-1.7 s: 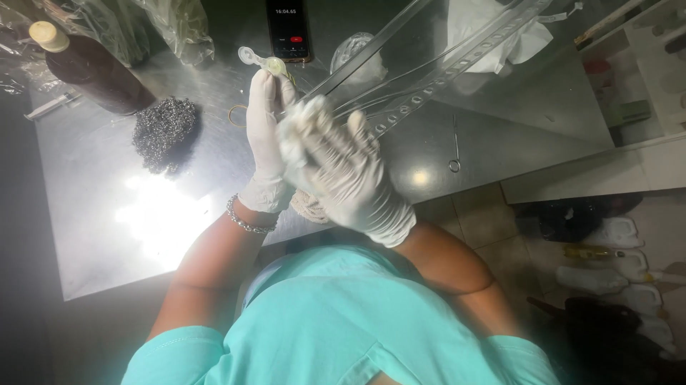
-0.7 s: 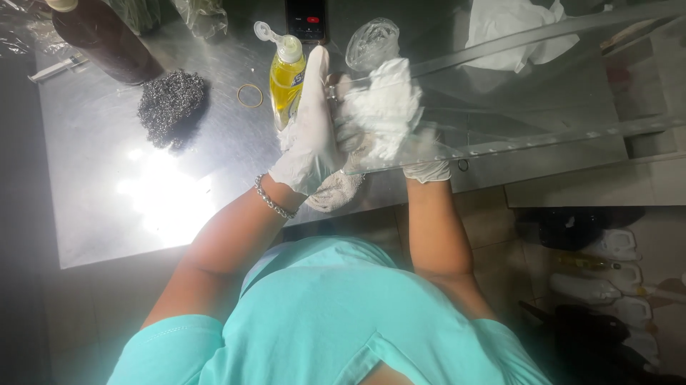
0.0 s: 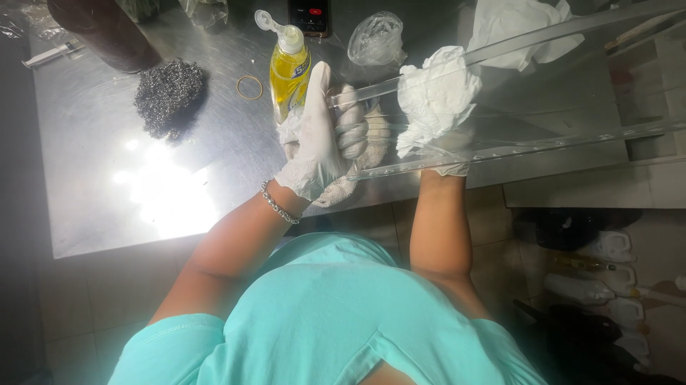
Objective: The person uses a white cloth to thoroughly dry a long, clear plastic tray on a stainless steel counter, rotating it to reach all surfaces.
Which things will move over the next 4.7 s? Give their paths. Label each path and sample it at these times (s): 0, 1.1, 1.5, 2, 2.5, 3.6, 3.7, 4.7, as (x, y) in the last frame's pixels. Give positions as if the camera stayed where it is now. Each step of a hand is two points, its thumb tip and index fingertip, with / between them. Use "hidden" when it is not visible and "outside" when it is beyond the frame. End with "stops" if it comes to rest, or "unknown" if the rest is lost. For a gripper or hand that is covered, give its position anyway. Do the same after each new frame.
long clear plastic tray: (520, 94) (472, 70) (449, 56) (465, 81) (475, 152) (485, 143) (485, 141) (476, 123)
beige cloth with blue patch: (359, 160) (359, 160) (359, 160) (359, 160) (354, 157) (372, 203) (376, 203) (363, 169)
left hand: (320, 63)/(332, 111) (272, 57)/(291, 107) (260, 51)/(286, 99) (269, 59)/(281, 111) (300, 112)/(315, 147) (323, 127)/(344, 161) (324, 128)/(336, 167) (302, 125)/(328, 151)
right hand: (428, 80)/(428, 63) (405, 127)/(433, 109) (339, 192)/(344, 172) (400, 110)/(409, 93) (375, 133)/(371, 120) (374, 161)/(379, 148) (380, 160)/(385, 147) (375, 137)/(379, 118)

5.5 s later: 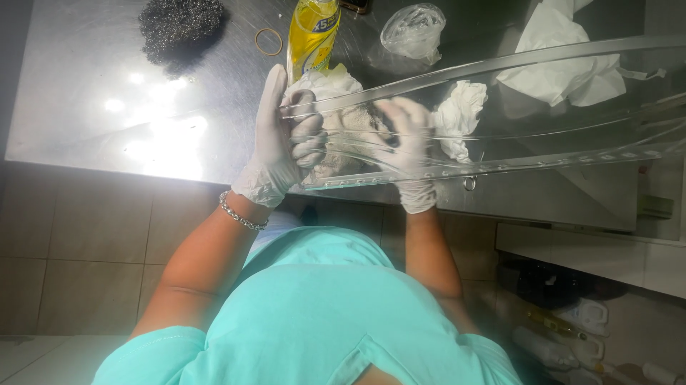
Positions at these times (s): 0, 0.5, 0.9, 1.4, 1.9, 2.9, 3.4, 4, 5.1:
long clear plastic tray: (493, 115) (467, 107) (473, 106) (479, 101) (482, 109) (467, 99) (469, 105) (480, 123) (460, 90)
beige cloth with blue patch: (348, 139) (371, 132) (375, 124) (371, 126) (389, 122) (369, 130) (358, 138) (344, 152) (369, 134)
left hand: (279, 67)/(284, 116) (244, 87)/(260, 131) (263, 89)/(286, 128) (274, 84)/(289, 125) (282, 86)/(288, 129) (260, 88)/(270, 134) (267, 92)/(276, 138) (276, 100)/(291, 141) (263, 93)/(276, 136)
right hand: (372, 133)/(382, 105) (388, 114)/(384, 118) (384, 103)/(380, 105) (384, 98)/(380, 99) (391, 96)/(386, 96) (382, 99)/(375, 96) (364, 104)/(357, 100) (353, 110)/(346, 104) (373, 104)/(362, 95)

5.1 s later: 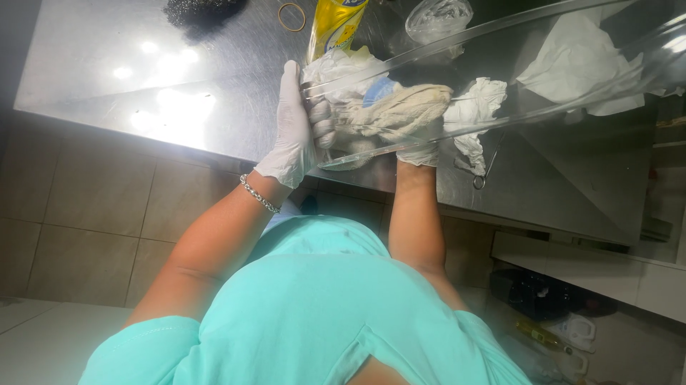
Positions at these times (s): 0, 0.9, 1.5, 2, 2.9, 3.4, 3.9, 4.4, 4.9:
long clear plastic tray: (493, 75) (507, 90) (483, 66) (478, 63) (479, 59) (410, 35) (416, 46) (404, 41) (411, 33)
beige cloth with blue patch: (394, 112) (375, 117) (389, 118) (390, 117) (384, 114) (379, 121) (364, 127) (356, 130) (371, 120)
left hand: (290, 60)/(298, 106) (310, 56)/(316, 105) (298, 55)/(308, 103) (297, 56)/(308, 102) (300, 49)/(310, 98) (224, 42)/(261, 86) (259, 52)/(281, 97) (234, 42)/(265, 89) (251, 43)/(276, 84)
right hand: (398, 85)/(387, 75) (385, 79)/(373, 67) (400, 84)/(387, 72) (397, 84)/(382, 69) (388, 81)/(372, 65) (455, 108)/(451, 95) (421, 96)/(418, 90) (410, 104)/(417, 106) (456, 99)/(453, 95)

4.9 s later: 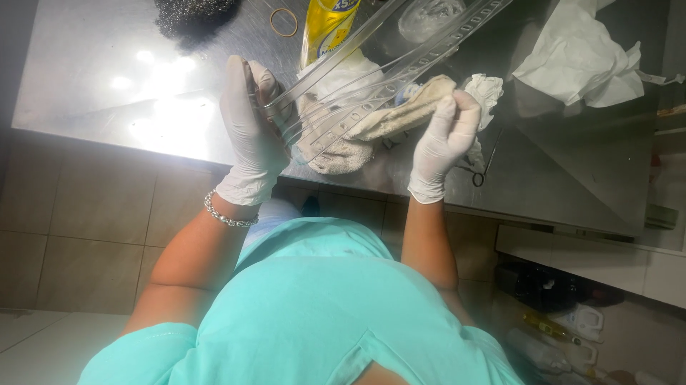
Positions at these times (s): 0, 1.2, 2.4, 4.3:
long clear plastic tray: (397, 43) (416, 46) (503, 94) (484, 75)
crumpled white paper towel: (482, 107) (482, 107) (440, 138) (530, 63)
beige cloth with blue patch: (364, 126) (348, 140) (369, 135) (369, 135)
left hand: (237, 61)/(265, 99) (244, 54)/(272, 92) (295, 55)/(299, 110) (288, 48)/(312, 102)
right hand: (448, 103)/(446, 98) (380, 136)/(376, 130) (439, 90)/(436, 67) (589, 36)/(594, 24)

